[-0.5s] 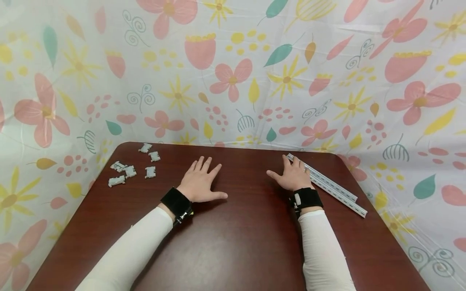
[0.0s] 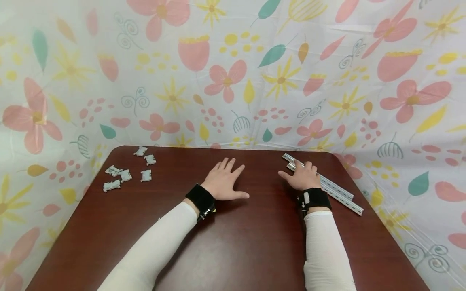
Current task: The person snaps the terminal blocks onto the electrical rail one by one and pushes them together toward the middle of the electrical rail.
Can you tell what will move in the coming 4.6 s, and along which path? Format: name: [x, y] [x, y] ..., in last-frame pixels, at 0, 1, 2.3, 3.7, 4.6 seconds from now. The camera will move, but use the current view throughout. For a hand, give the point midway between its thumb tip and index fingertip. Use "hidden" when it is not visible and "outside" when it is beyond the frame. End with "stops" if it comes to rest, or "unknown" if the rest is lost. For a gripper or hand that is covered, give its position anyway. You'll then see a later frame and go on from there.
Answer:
slotted metal rail: [323, 188] [324, 187] [320, 189] [286, 184] [267, 184]
right hand: [295, 166] [313, 175] [310, 182] [276, 181] [263, 184]

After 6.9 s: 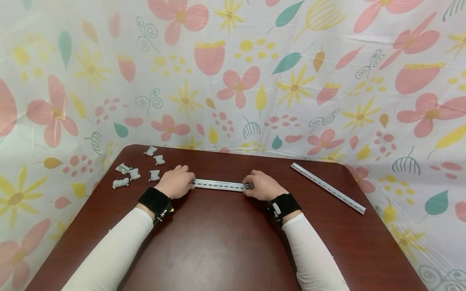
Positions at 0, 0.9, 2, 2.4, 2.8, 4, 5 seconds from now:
gray terminal block: [121, 184] [121, 184] [121, 184] hidden hidden [124, 181] [139, 177]
left hand: [200, 186] [199, 186] [179, 174] [148, 169] [139, 175] [131, 185] [143, 178]

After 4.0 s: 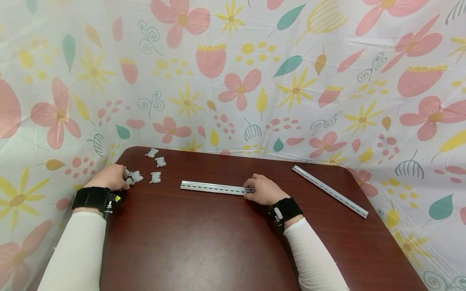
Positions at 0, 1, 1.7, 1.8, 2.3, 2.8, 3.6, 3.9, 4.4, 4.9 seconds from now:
gray terminal block: [125, 183] [141, 178] [174, 176] [178, 176] [197, 174] [210, 181] [219, 189] [220, 189] [222, 178] [223, 175]
left hand: [133, 186] [145, 180] [181, 178] [185, 178] [203, 176] [217, 183] [227, 190] [228, 191] [228, 177] [226, 181]

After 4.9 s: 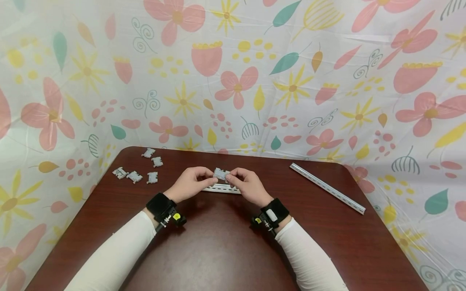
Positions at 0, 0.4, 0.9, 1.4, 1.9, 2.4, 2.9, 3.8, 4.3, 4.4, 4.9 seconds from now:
gray terminal block: [221, 175] [221, 175] [220, 183] [220, 188] [220, 190] [219, 185] [215, 182] [207, 182] hidden hidden hidden
left hand: [223, 180] [223, 179] [221, 185] [222, 190] [223, 190] [211, 186] [208, 187] stops
right hand: [234, 179] [233, 182] [229, 189] [229, 194] [230, 195] [230, 190] [226, 185] [217, 183] [217, 185] stops

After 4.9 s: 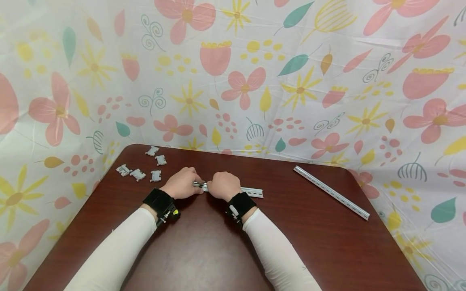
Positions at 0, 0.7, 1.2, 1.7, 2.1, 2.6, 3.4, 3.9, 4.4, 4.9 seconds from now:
left hand: [210, 190] [210, 190] [210, 189] [210, 189] [210, 189] [210, 189] [210, 189] [210, 189] [210, 189] [203, 181]

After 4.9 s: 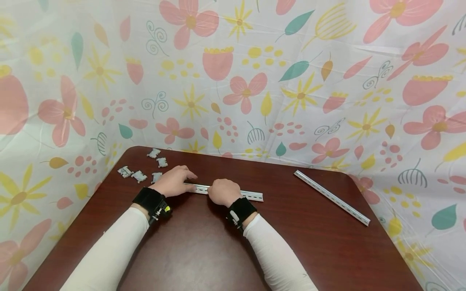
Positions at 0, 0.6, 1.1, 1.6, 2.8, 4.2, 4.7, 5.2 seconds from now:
gray terminal block: [157, 177] hidden hidden hidden [157, 176] [173, 171] [181, 171] [193, 170]
left hand: [204, 184] [178, 169] [173, 169] [174, 173] [168, 179] [184, 173] [192, 173] [205, 172]
right hand: [219, 193] [219, 194] [220, 194] [219, 194] [219, 194] [220, 191] [223, 186] [221, 174]

